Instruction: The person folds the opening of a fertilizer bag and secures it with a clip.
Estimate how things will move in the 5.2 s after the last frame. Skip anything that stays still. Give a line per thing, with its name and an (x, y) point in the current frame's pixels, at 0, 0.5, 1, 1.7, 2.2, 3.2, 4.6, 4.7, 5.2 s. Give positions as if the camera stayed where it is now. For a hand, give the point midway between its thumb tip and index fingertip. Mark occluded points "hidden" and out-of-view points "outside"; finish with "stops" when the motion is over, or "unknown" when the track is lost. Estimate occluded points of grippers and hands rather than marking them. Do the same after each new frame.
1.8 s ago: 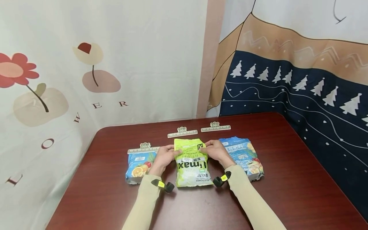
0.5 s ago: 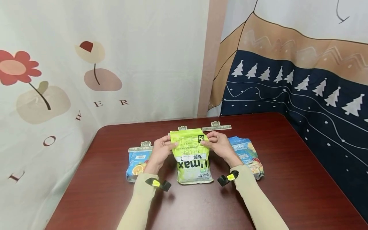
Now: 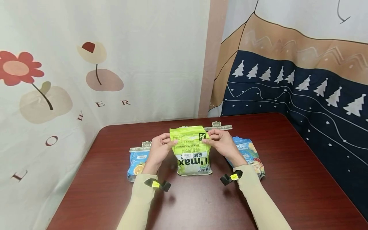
left hand: (172, 139) (171, 140) (168, 141) (170, 141) (172, 144) (176, 146) (184, 148) stops
right hand: (198, 140) (200, 139) (201, 138) (198, 138) (199, 141) (197, 144) (189, 147) stops

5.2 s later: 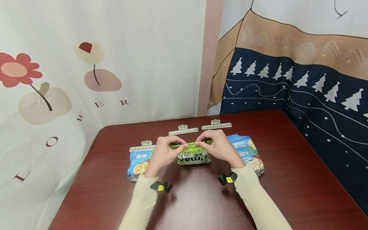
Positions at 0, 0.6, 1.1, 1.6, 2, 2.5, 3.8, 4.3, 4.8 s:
left hand: (182, 145) (179, 145) (175, 145) (174, 146) (172, 146) (170, 147) (169, 141) (168, 128) (174, 125)
right hand: (191, 144) (194, 144) (197, 142) (198, 143) (200, 142) stops

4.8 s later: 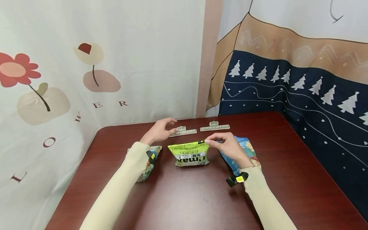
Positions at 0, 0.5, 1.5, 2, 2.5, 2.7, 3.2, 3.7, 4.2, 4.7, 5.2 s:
long white sealing clip with crown-shaped handle: (182, 132) (182, 132) (183, 132) (184, 133) (184, 132) (183, 130) (181, 126) (179, 125) (181, 131) (186, 138) (189, 140)
left hand: (173, 126) (177, 128) (176, 128) (178, 131) (178, 130) (177, 128) (173, 123) (169, 122) (169, 127) (173, 134) (175, 137)

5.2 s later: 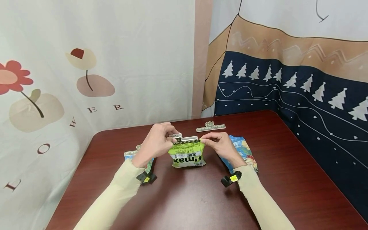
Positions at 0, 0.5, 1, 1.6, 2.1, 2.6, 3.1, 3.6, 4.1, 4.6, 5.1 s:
lime green and white fertilizer bag: (187, 154) (188, 154) (189, 154) (190, 154) (189, 155) (189, 155) (187, 155) (185, 155) (182, 159) (180, 162) (180, 161)
left hand: (170, 138) (174, 140) (175, 141) (179, 142) (181, 143) (171, 145) (164, 145) (162, 144) (160, 144) (159, 149) (159, 150)
right hand: (196, 140) (197, 141) (198, 142) (199, 143) (197, 142) (197, 142) (196, 141) (195, 139) (191, 140) (188, 143) (187, 144)

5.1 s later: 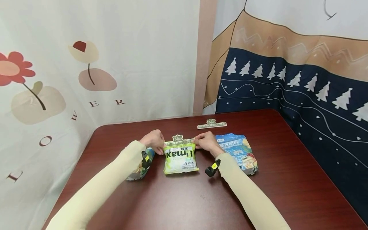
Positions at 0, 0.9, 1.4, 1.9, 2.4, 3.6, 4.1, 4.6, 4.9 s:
left hand: (160, 146) (166, 133) (177, 127) (196, 132) (211, 144) (214, 145) (214, 143) (212, 138) (211, 135)
right hand: (188, 141) (191, 134) (210, 126) (232, 128) (241, 135) (241, 138) (241, 136) (242, 130) (243, 128)

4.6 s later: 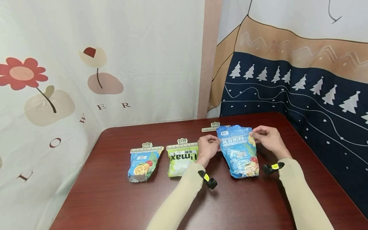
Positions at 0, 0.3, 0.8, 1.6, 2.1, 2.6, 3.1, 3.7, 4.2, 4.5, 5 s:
blue fertilizer bag with fruit pictures: (239, 151) (238, 149) (237, 147) (236, 144) (236, 144) (236, 144) (236, 144) (237, 147) (237, 150) stops
left hand: (216, 140) (215, 137) (214, 136) (215, 138) (215, 139) (214, 139) (216, 137) (218, 139) (218, 140) (223, 139) (234, 139)
right hand: (247, 133) (247, 131) (250, 128) (254, 133) (252, 133) (251, 129) (248, 131) (248, 135) (247, 136) (244, 137) (236, 139)

